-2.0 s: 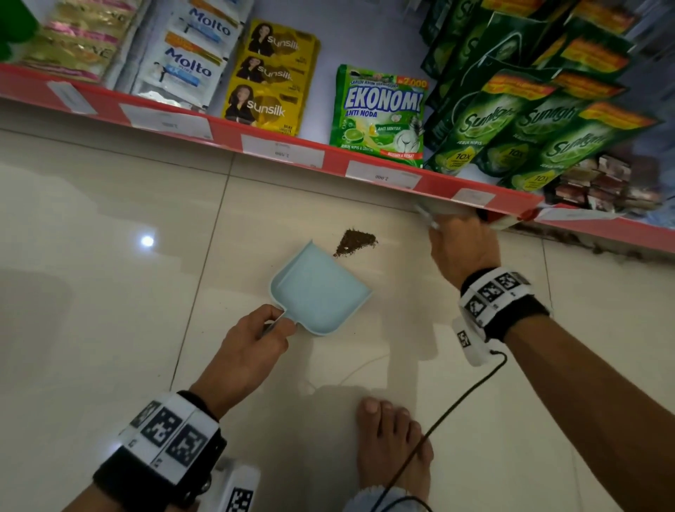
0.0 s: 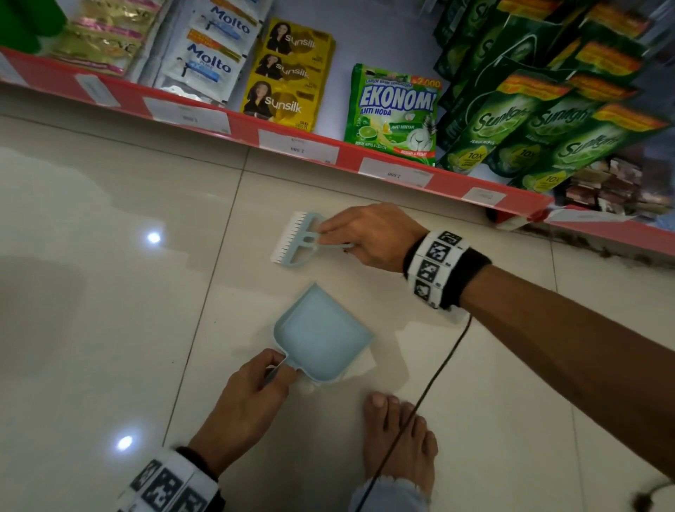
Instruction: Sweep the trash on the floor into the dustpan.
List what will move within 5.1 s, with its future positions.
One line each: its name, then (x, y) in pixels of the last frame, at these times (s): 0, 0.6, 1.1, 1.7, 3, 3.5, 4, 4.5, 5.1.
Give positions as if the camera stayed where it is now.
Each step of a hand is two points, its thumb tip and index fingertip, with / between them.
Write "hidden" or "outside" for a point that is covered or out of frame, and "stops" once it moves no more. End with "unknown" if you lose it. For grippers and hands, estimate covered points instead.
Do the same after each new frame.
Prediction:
light blue dustpan: (321, 335) (311, 314) (322, 302) (334, 278) (336, 275) (332, 278) (312, 292) stops
small light blue hand brush: (303, 240) (347, 235) (375, 218) (375, 216) (357, 250) (345, 249) (332, 216) (369, 229) (415, 224)
pile of brown crumbs: (366, 240) (366, 240) (366, 240) (366, 240) (344, 268) (339, 271) (316, 283) stops
left hand: (297, 362)/(297, 377) (284, 342)/(283, 361) (296, 326)/(294, 343) (309, 305)/(300, 326) (321, 296)/(303, 317) (319, 300)/(306, 322) (297, 324)/(271, 350) (291, 320)/(275, 346) (290, 321)/(273, 347)
right hand: (349, 243)/(322, 239) (388, 233)/(364, 229) (391, 225)/(385, 220) (387, 223)/(389, 227) (366, 232)/(370, 246) (354, 247)/(362, 259) (357, 227)/(340, 221) (402, 232)/(388, 220) (432, 232)/(424, 220)

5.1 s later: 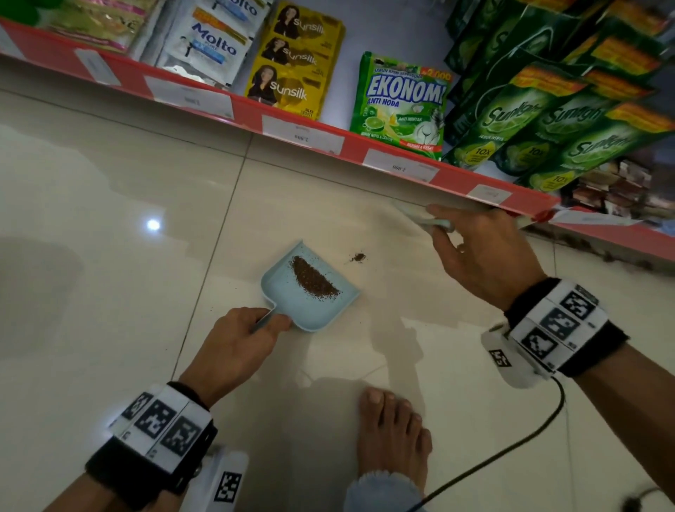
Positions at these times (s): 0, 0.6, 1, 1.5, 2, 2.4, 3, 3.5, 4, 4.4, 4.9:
light blue dustpan: (309, 287) (299, 289) (297, 291) (321, 290) (329, 285) (327, 284) (317, 289) (313, 289) (307, 289) stops
small light blue hand brush: (419, 219) (383, 218) (353, 247) (388, 220) (368, 263) (357, 242) (334, 243) (335, 240) (344, 229) (332, 250) (332, 240)
pile of brown crumbs: (313, 279) (306, 279) (304, 282) (326, 281) (333, 276) (331, 276) (322, 278) (319, 278) (313, 280) stops
left hand: (287, 312)/(269, 338) (278, 316)/(265, 338) (277, 317)/(264, 339) (302, 312)/(277, 336) (311, 304)/(285, 331) (310, 305)/(284, 331) (299, 304)/(284, 324) (293, 305)/(278, 326) (290, 316)/(281, 340) (285, 311)/(269, 332) (283, 310)/(266, 331)
right hand: (435, 228)/(428, 215) (398, 204)/(388, 202) (365, 241)/(374, 229) (406, 205)/(409, 197) (373, 247)/(370, 248) (369, 239)/(362, 239) (361, 228)/(353, 227) (363, 218)/(355, 222) (357, 207)/(355, 217) (340, 225)/(342, 235) (340, 214)/(342, 224)

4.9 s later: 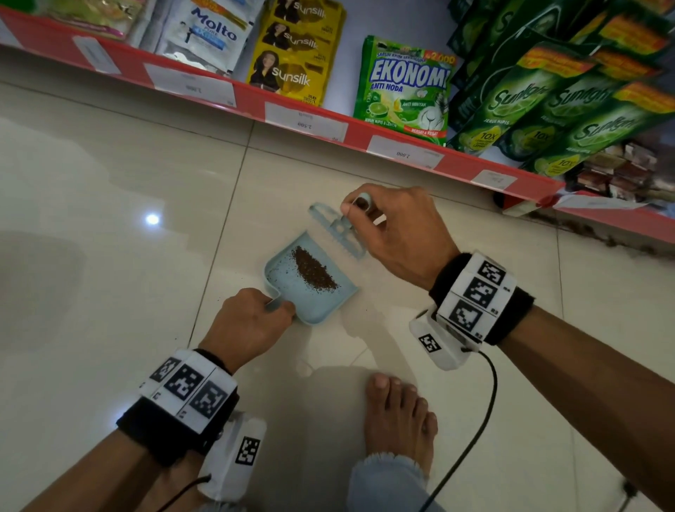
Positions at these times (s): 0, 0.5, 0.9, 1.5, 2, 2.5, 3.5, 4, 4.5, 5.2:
light blue dustpan: (309, 280) (307, 282) (303, 283) (296, 277) (290, 263) (291, 263) (412, 262) (503, 280) (542, 275) (545, 268)
small light blue hand brush: (339, 227) (339, 220) (339, 231) (334, 191) (319, 224) (318, 230) (499, 265) (643, 306) (654, 256) (562, 227)
pile of brown crumbs: (313, 269) (311, 272) (307, 274) (300, 268) (294, 252) (294, 252) (422, 254) (512, 276) (551, 269) (551, 261)
left hand: (289, 298)/(273, 320) (286, 301)/(270, 323) (285, 307)/(270, 327) (280, 300)/(268, 320) (276, 283)/(274, 305) (279, 286)/(268, 309) (385, 278)/(381, 299) (476, 288)/(472, 309) (517, 287)/(517, 309) (531, 285)/(520, 301)
right hand: (346, 201)/(348, 212) (346, 207)/(347, 210) (346, 210)/(346, 218) (345, 185)/(345, 190) (331, 198)/(329, 203) (333, 198)/(333, 211) (531, 248)/(521, 251) (661, 294)/(648, 297) outside (597, 247)/(578, 237)

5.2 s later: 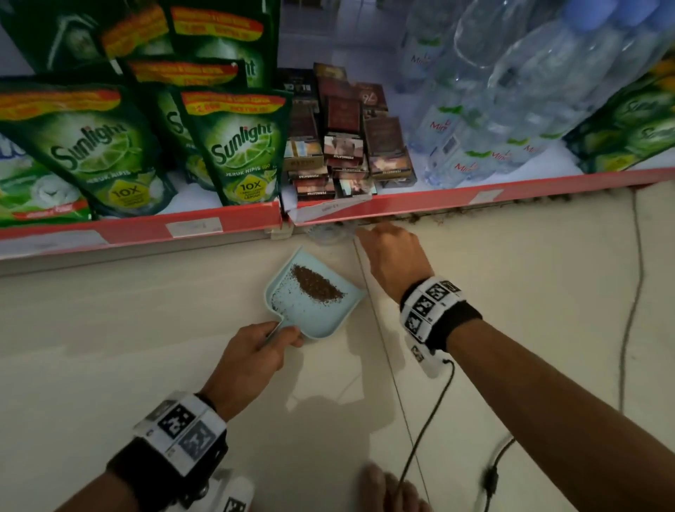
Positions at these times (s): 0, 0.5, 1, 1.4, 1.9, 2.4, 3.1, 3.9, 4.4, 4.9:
light blue dustpan: (312, 295) (311, 306) (324, 304) (331, 302) (338, 308) (364, 298) (340, 300) (347, 302) (347, 295) (345, 295)
small light blue hand brush: (333, 233) (319, 237) (332, 238) (384, 238) (407, 241) (401, 231) (419, 246) (408, 230) (430, 237) (433, 244)
pile of brown crumbs: (316, 284) (315, 295) (326, 291) (334, 290) (340, 297) (368, 288) (343, 290) (350, 291) (351, 284) (349, 284)
trail of brown crumbs: (422, 217) (422, 217) (422, 217) (422, 217) (425, 220) (416, 244) (494, 241) (494, 241) (494, 241) (442, 222)
left hand: (295, 325)/(299, 344) (296, 338)/(304, 360) (310, 342)/(322, 361) (320, 338)/(333, 359) (325, 344)/(336, 363) (350, 331)/(359, 352) (328, 333)/(338, 354) (333, 333)/(345, 355) (334, 327)/(347, 346) (332, 329)/(343, 350)
right hand: (371, 243)/(355, 237) (359, 236)/(348, 234) (372, 236)/(356, 233) (427, 235)/(413, 233) (451, 238)/(436, 233) (435, 243)/(422, 241) (463, 250)/(446, 244) (449, 226)/(437, 220) (473, 239)/(458, 234) (475, 241)/(459, 237)

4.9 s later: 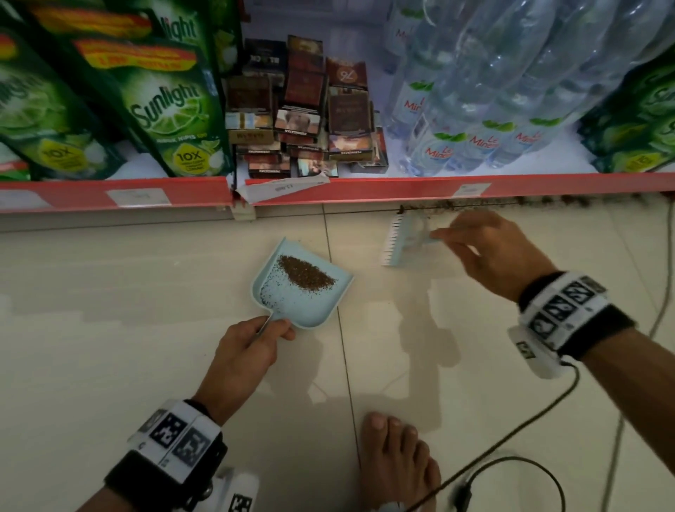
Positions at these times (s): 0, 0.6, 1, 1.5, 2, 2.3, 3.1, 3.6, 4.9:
light blue dustpan: (301, 284) (282, 289) (278, 294) (270, 307) (284, 298) (314, 291) (353, 259) (365, 261) (357, 295)
small light blue hand brush: (405, 239) (301, 215) (339, 226) (371, 235) (353, 234) (403, 238) (419, 215) (405, 207) (402, 242)
pile of brown crumbs: (306, 273) (288, 278) (283, 283) (274, 295) (290, 287) (320, 280) (358, 249) (369, 251) (363, 285)
trail of brown crumbs: (406, 212) (413, 241) stops
left hand: (282, 318)/(290, 341) (263, 326)/(273, 347) (261, 329)/(270, 352) (253, 341)/(261, 368) (268, 331)/(273, 354) (294, 324)/(298, 346) (342, 292)/(341, 316) (345, 297)/(358, 320) (339, 327)/(350, 348)
right hand: (450, 238)/(433, 233) (335, 225)/(319, 213) (389, 232)/(371, 219) (417, 232)/(397, 224) (403, 242)/(387, 238) (451, 243)/(439, 236) (435, 219)/(424, 207) (449, 220)/(435, 204) (449, 239)/(431, 233)

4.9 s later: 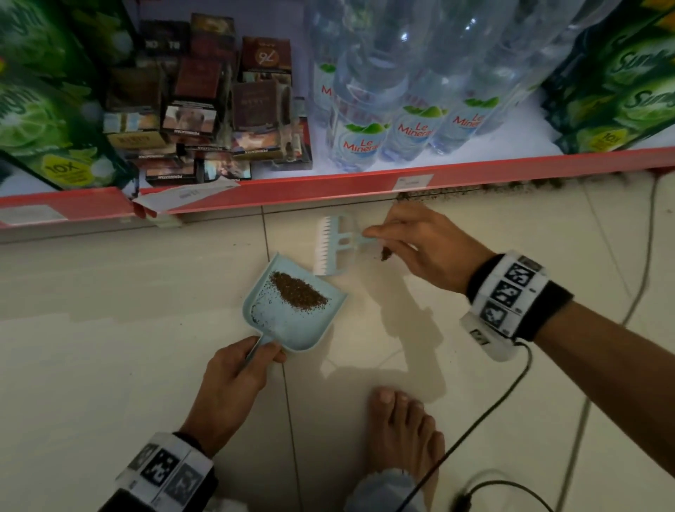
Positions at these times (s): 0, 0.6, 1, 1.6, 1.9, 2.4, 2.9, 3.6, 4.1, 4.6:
light blue dustpan: (292, 303) (303, 302) (324, 298) (334, 291) (352, 283) (340, 278) (328, 282) (347, 286) (427, 250) (496, 242)
small light blue hand brush: (336, 244) (376, 250) (444, 192) (444, 202) (417, 204) (406, 206) (354, 206) (410, 237) (521, 218) (568, 223)
pile of brown crumbs: (298, 291) (309, 290) (332, 285) (341, 278) (360, 272) (348, 268) (335, 271) (358, 274) (439, 242) (508, 235)
left hand: (272, 339)/(282, 362) (280, 342)/(287, 362) (300, 334)/(303, 357) (309, 327)/(313, 348) (326, 322)/(326, 340) (311, 314)/(316, 338) (302, 316)/(304, 338) (315, 311)/(308, 334) (427, 272)/(404, 297) (470, 252)/(457, 270)
right hand: (386, 240)/(369, 233) (427, 243)/(410, 237) (457, 194)/(451, 188) (480, 220)/(483, 208) (444, 217)/(446, 211) (441, 218)/(440, 216) (387, 211)/(387, 212) (448, 240)/(440, 234) (566, 216)/(560, 224) (569, 233)/(604, 244)

